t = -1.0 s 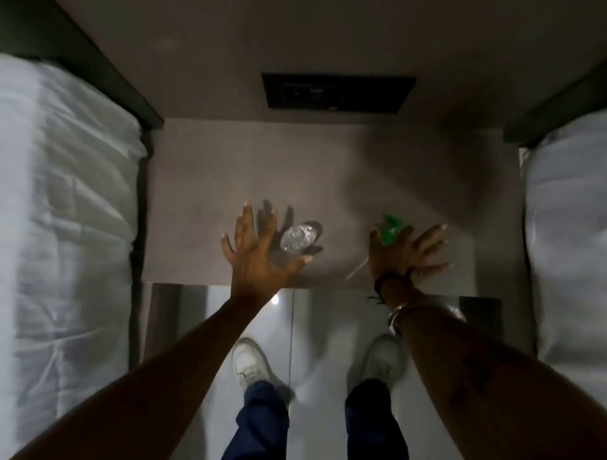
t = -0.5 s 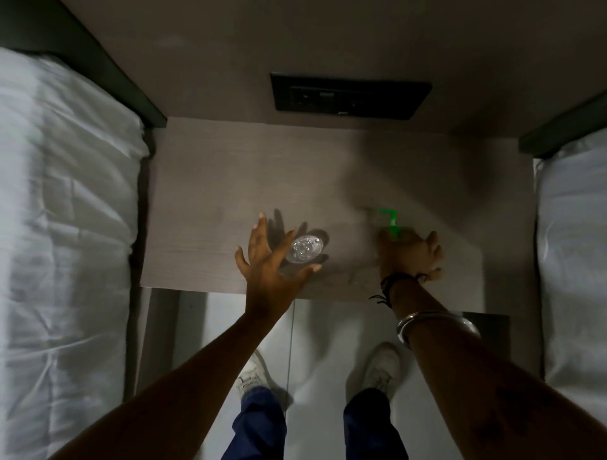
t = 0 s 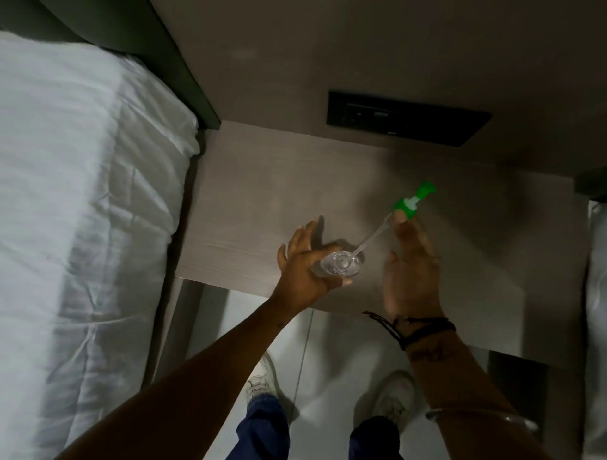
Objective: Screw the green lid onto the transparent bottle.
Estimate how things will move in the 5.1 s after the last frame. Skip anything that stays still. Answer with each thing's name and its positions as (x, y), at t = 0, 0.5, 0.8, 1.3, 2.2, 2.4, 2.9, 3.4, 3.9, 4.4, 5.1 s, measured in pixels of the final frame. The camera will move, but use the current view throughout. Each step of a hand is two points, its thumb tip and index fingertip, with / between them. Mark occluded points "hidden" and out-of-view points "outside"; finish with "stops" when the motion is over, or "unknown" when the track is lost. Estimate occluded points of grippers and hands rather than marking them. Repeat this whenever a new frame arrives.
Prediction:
green pump lid with tube: (413, 202) (349, 256) (345, 263) (341, 261) (351, 259) (350, 262) (345, 265) (346, 263) (348, 259) (348, 258) (351, 275)
right hand: (393, 217)/(392, 202) (342, 270)/(351, 244) (338, 280)/(347, 243) (329, 276)/(349, 236) (325, 265)/(355, 243) (333, 271)/(351, 246) (323, 282)/(345, 244) (340, 279)/(342, 257) (342, 280)/(346, 257) (338, 269)/(348, 249) (358, 273)/(339, 271)

